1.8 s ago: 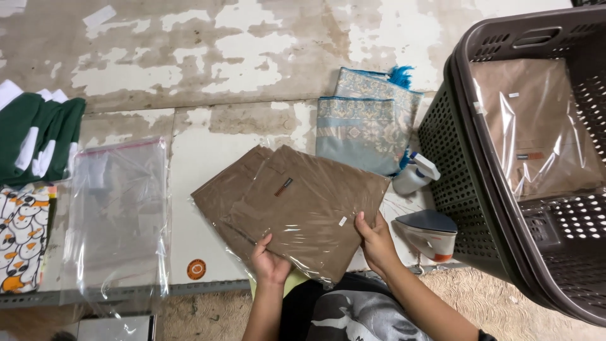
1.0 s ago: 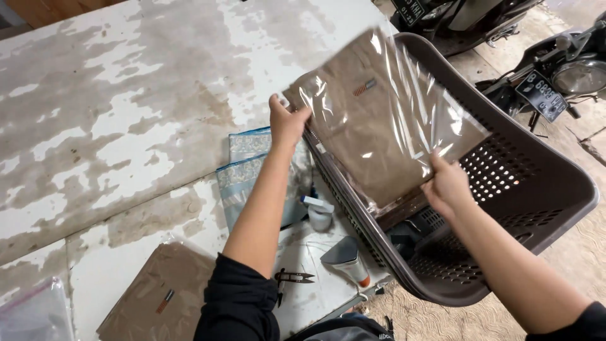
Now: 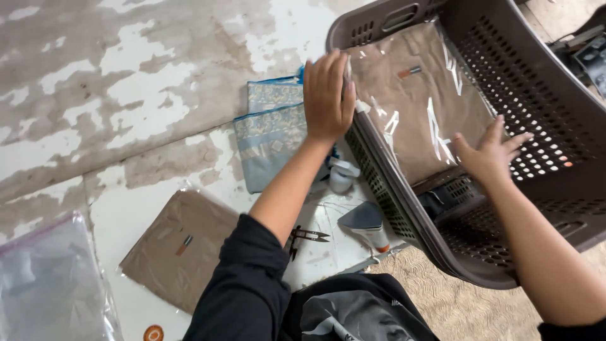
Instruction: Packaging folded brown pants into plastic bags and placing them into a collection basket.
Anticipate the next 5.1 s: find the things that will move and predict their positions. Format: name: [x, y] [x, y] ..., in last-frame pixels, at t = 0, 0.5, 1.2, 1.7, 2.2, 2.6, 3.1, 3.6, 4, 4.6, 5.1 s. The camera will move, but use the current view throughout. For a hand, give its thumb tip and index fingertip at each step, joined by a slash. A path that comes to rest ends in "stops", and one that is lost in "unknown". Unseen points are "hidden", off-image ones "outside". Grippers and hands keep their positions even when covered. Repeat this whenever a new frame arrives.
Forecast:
bagged brown pants with small label: [182, 248] [216, 248] [228, 265] [280, 204] [440, 106] [432, 86] [449, 107] [443, 85] [417, 92] [379, 101] [379, 101]
bagged brown pants with hang tag: hidden hidden [183, 253] [183, 253] [183, 253] [183, 253] [183, 253] [183, 253] [183, 253] [206, 252] [203, 258]
left hand: [349, 86]/[348, 64] [225, 290]/[190, 313] [198, 306]/[193, 309] [242, 258]/[238, 234] [347, 112]/[351, 62] [421, 175]/[414, 147] [453, 202]/[423, 165] [442, 200]/[453, 174] [311, 247]/[310, 231] [206, 298]/[188, 305] [200, 302]/[185, 300]
right hand: [453, 136]/[498, 116] [318, 270]/[309, 240] [276, 261]/[286, 256] [355, 243]/[364, 238] [496, 180]/[500, 191] [470, 135]/[478, 82] [442, 166]/[436, 120] [392, 129]/[385, 92] [402, 124]/[393, 81] [392, 207]/[374, 153] [261, 260]/[268, 241]

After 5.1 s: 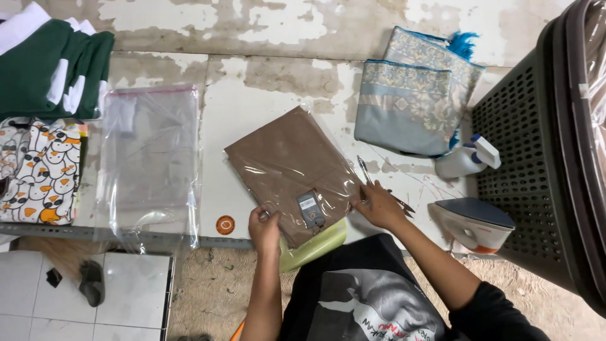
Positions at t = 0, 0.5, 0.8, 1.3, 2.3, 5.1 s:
bagged brown pants with hang tag: [294, 175] [252, 209] [203, 209] [209, 212] [186, 225] hidden
bagged brown pants with hang tag: hidden [316, 165] [303, 176] [303, 178] [232, 183] hidden
bagged brown pants with small label: hidden hidden hidden hidden [287, 150] outside
left hand: [281, 213]/[265, 205] [225, 242]/[217, 232] [194, 249]/[182, 240] [198, 248]/[186, 239] [188, 242]/[195, 236] unknown
right hand: [355, 201]/[364, 188] [347, 190]/[356, 175] [344, 188]/[361, 175] [356, 194]/[360, 193] [268, 198]/[263, 193] [550, 70]/[563, 28]

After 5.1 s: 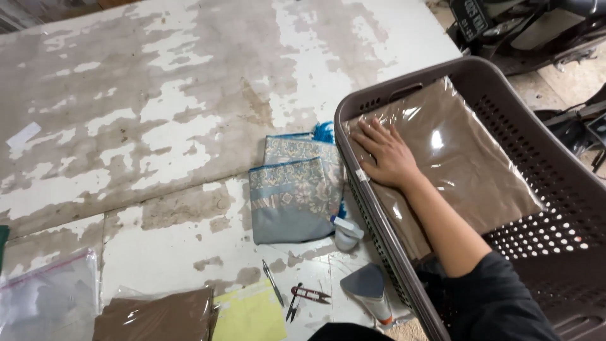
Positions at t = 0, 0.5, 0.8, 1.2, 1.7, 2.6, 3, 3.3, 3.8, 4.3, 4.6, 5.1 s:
bagged brown pants with hang tag: hidden hidden hidden [209, 230] [462, 150] [444, 168] [435, 168] [445, 146] stops
bagged brown pants with small label: [450, 161] [446, 175] [446, 175] [446, 175] hidden hidden hidden hidden hidden hidden hidden hidden
dark perforated plastic basket: [478, 204] [478, 204] [478, 204] [478, 204] [478, 204] [478, 204] [478, 204] [478, 204] [487, 211] [476, 184] [484, 156] [468, 155]
right hand: [358, 161]/[351, 132] [401, 123]/[387, 101] [324, 184]/[309, 181] [370, 163]/[326, 171] [515, 168]/[531, 123] [479, 167]/[488, 138] [491, 155]/[483, 134] [515, 161]/[509, 130] [574, 330]/[560, 301] [574, 283]/[543, 264] [546, 225]/[524, 214] [376, 327]/[395, 299]

